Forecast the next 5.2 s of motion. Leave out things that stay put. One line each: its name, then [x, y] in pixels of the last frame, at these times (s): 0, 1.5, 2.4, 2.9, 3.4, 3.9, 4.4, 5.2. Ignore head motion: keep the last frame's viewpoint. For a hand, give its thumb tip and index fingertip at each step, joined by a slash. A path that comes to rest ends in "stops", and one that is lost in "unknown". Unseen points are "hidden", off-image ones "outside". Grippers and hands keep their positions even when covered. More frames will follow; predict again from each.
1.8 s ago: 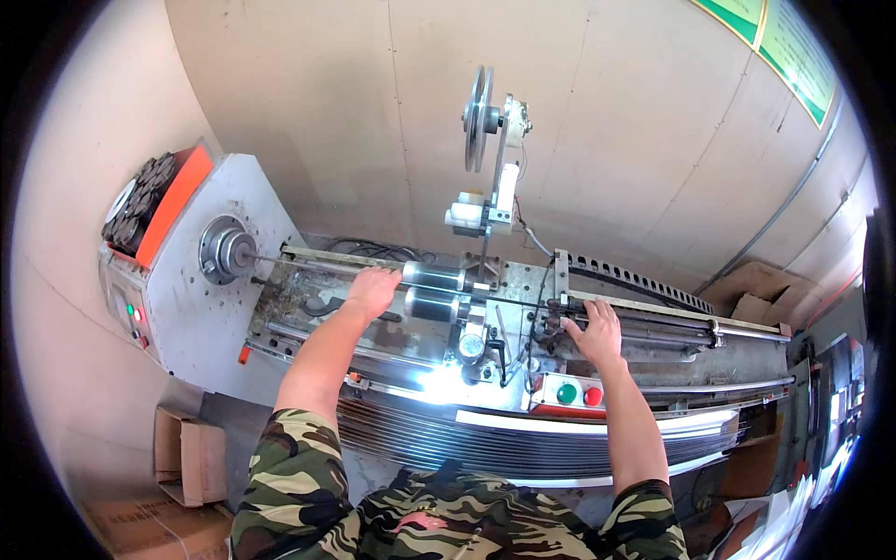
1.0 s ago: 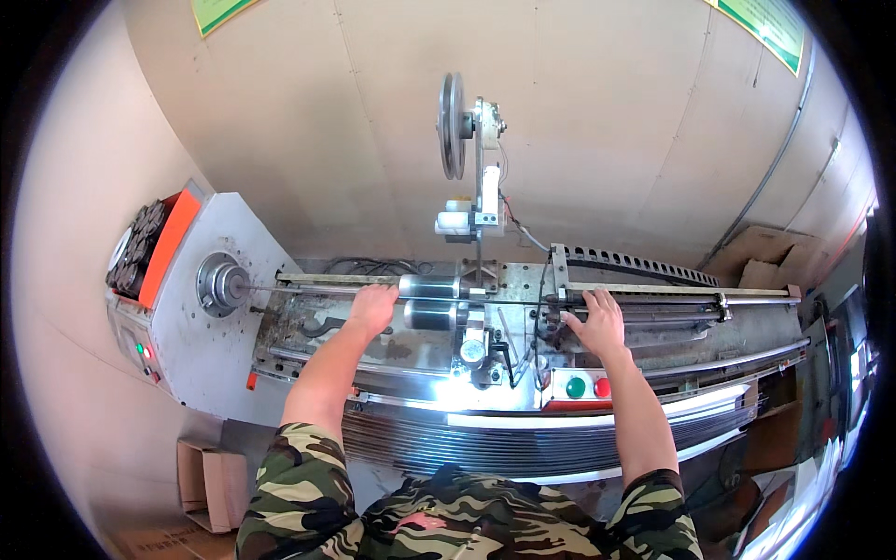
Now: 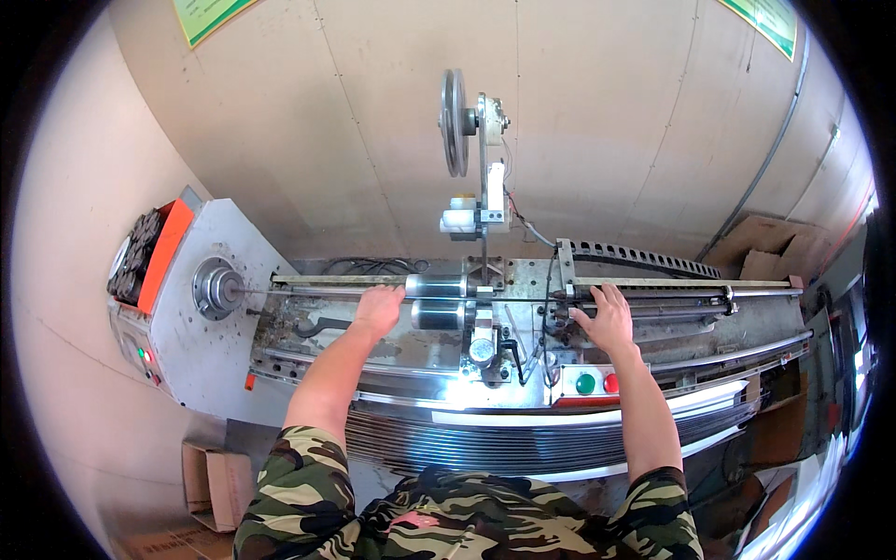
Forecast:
long thin dark rod: [424, 297] [384, 296] [359, 292] [350, 284] [346, 281] [343, 281] [339, 276] [326, 264]
left hand: [394, 302]/[396, 296] [390, 303]/[394, 297] [309, 293]/[318, 287] [288, 283]/[295, 278] [294, 282]/[299, 276] [297, 280]/[302, 275] [300, 274]/[307, 270] [354, 272]/[360, 266]
right hand: [575, 313]/[594, 288] [518, 302]/[534, 281] [484, 296]/[493, 282] [478, 292]/[486, 278] [479, 289]/[488, 277] [476, 288]/[487, 274] [465, 283]/[476, 268] [470, 275]/[479, 259]

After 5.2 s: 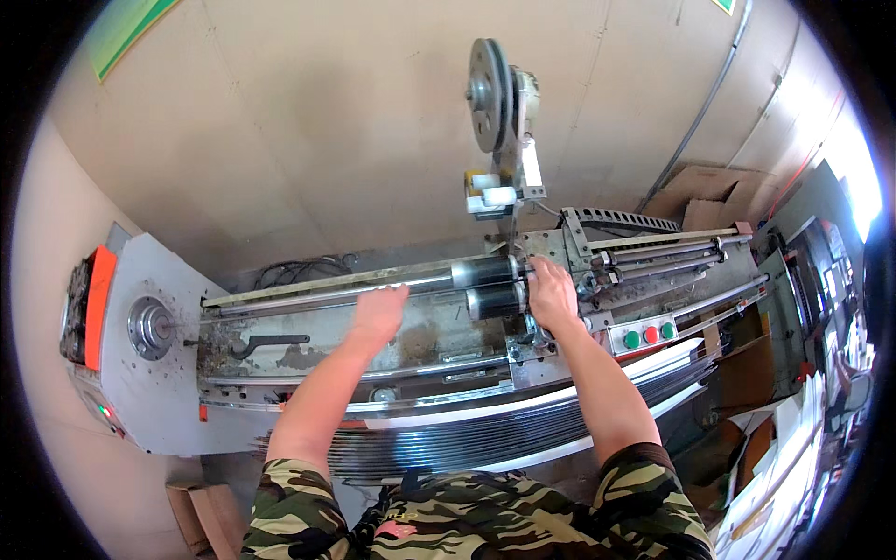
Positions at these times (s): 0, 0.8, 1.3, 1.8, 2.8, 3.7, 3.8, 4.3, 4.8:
long thin dark rod: [361, 300] [353, 304] [356, 302] [371, 314] [377, 336] [376, 344] [376, 346] [372, 348] [342, 349]
left hand: [394, 303]/[398, 295] [341, 313]/[351, 300] [313, 314]/[321, 303] [392, 320]/[397, 308] [437, 335]/[441, 325] [441, 343]/[445, 333] [443, 341]/[445, 336] [442, 344]/[445, 337] [362, 350]/[366, 347]
right hand: [532, 277]/[535, 261] [549, 277]/[550, 263] [526, 280]/[529, 262] [522, 295]/[524, 275] [531, 312]/[533, 292] [536, 319]/[537, 299] [536, 319]/[537, 300] [564, 317]/[572, 298] [441, 361]/[445, 331]

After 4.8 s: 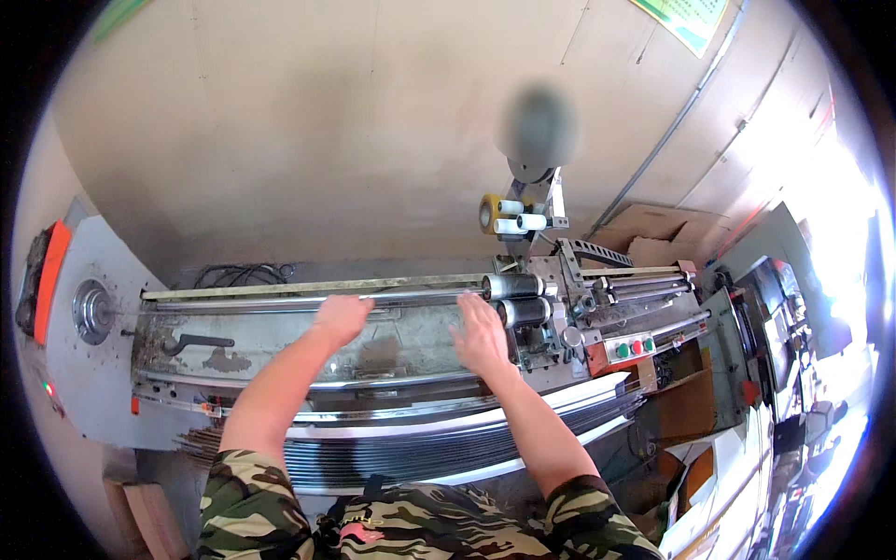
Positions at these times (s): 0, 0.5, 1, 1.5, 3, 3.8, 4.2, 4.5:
long thin dark rod: [336, 311] [309, 302] [312, 300] [312, 299] [537, 438] hidden hidden hidden
left hand: [360, 314]/[362, 311] [206, 308]/[218, 305] [152, 302]/[160, 294] [167, 292]/[171, 283] [515, 458]/[523, 451] [609, 401]/[596, 385] [567, 401]/[548, 393] [583, 385]/[576, 380]
right hand: [453, 329]/[462, 298] [376, 320]/[391, 294] [290, 319]/[302, 290] [299, 302]/[298, 296] [559, 454]/[559, 444] [677, 448]/[677, 444] [729, 450]/[732, 448] [728, 508]/[736, 507]

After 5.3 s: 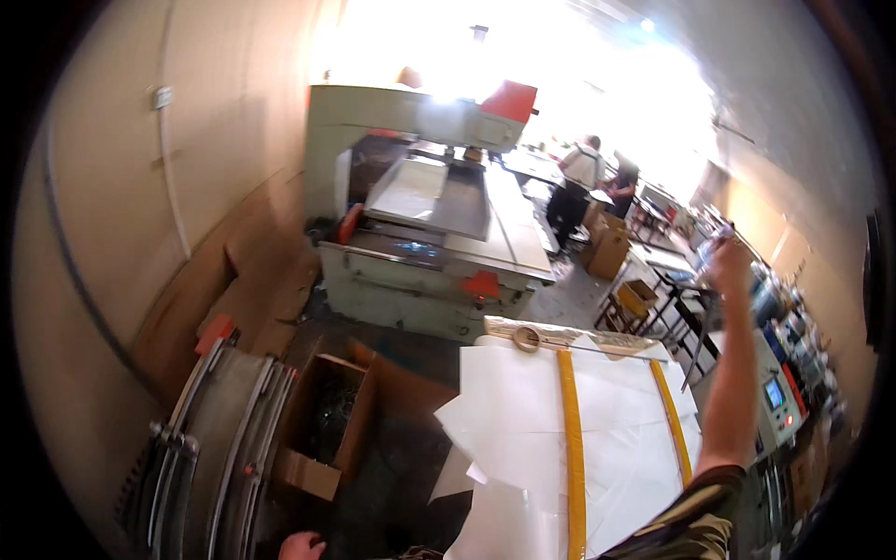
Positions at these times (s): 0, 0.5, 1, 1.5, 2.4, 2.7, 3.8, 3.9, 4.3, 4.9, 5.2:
long thin dark rod: [725, 249] [105, 360] hidden hidden hidden hidden hidden hidden hidden hidden hidden
long thin dark rod: [721, 245] [117, 340] hidden hidden hidden hidden hidden hidden hidden hidden hidden
left hand: [322, 543]/[317, 535] [189, 522]/[125, 499] unknown
right hand: [709, 241]/[717, 248] [180, 471]/[192, 420] [155, 498]/[164, 477] outside unknown

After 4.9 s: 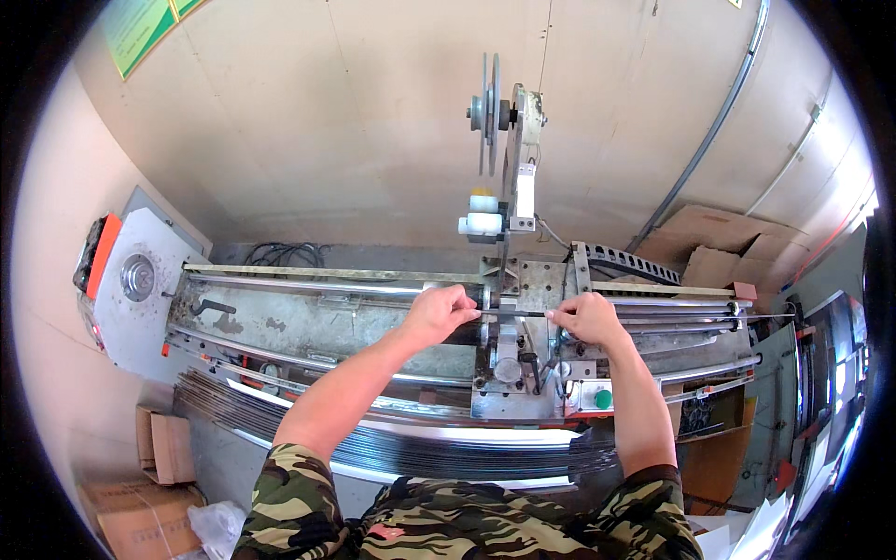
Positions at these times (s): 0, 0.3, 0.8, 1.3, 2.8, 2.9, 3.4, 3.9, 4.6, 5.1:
long thin dark rod: [637, 316] [631, 311] [632, 311] [627, 311] [613, 314] [612, 313] [492, 306] [326, 294] [241, 286] [241, 286]
left hand: [476, 314]/[462, 313] [471, 316]/[471, 309] [464, 308]/[475, 274] [455, 305]/[465, 299] [471, 314]/[469, 292] [471, 328]/[469, 295] [360, 314]/[364, 297] [242, 300]/[243, 280] [193, 287]/[195, 274] [185, 296]/[178, 264]
right hand: [548, 317]/[558, 321] [547, 314]/[557, 314] [542, 313]/[550, 313] [539, 312]/[551, 296] [545, 314]/[553, 307] [546, 317]/[555, 307] [442, 314]/[444, 297] [302, 442]/[294, 414] [210, 389]/[214, 353] [261, 328]/[273, 282]

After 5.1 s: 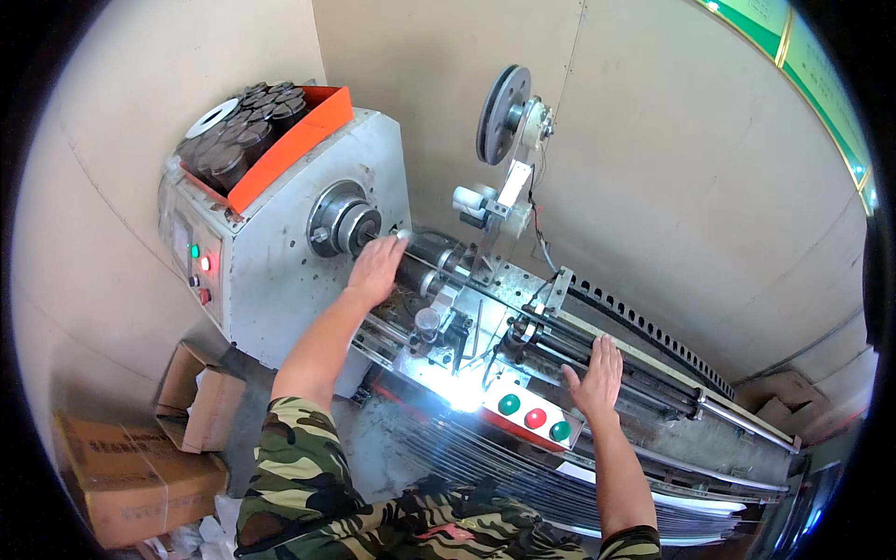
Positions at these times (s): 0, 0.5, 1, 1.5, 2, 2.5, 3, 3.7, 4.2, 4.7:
long thin dark rod: [525, 314] [526, 316] [524, 314] [521, 311] [517, 307] [517, 307] [518, 306] [511, 303] stops
left hand: [393, 280]/[404, 241] [380, 256]/[393, 231] [391, 249]/[398, 238] [394, 248]/[399, 243] [401, 249]/[405, 247] [403, 255]/[415, 244] [409, 258]/[424, 248] [419, 261]/[431, 254] stops
right hand: [568, 368]/[600, 339] [575, 375]/[605, 344] [581, 375]/[611, 347] [587, 373]/[615, 348] [588, 368]/[615, 348] [590, 364]/[613, 347] [593, 361]/[613, 349] unknown

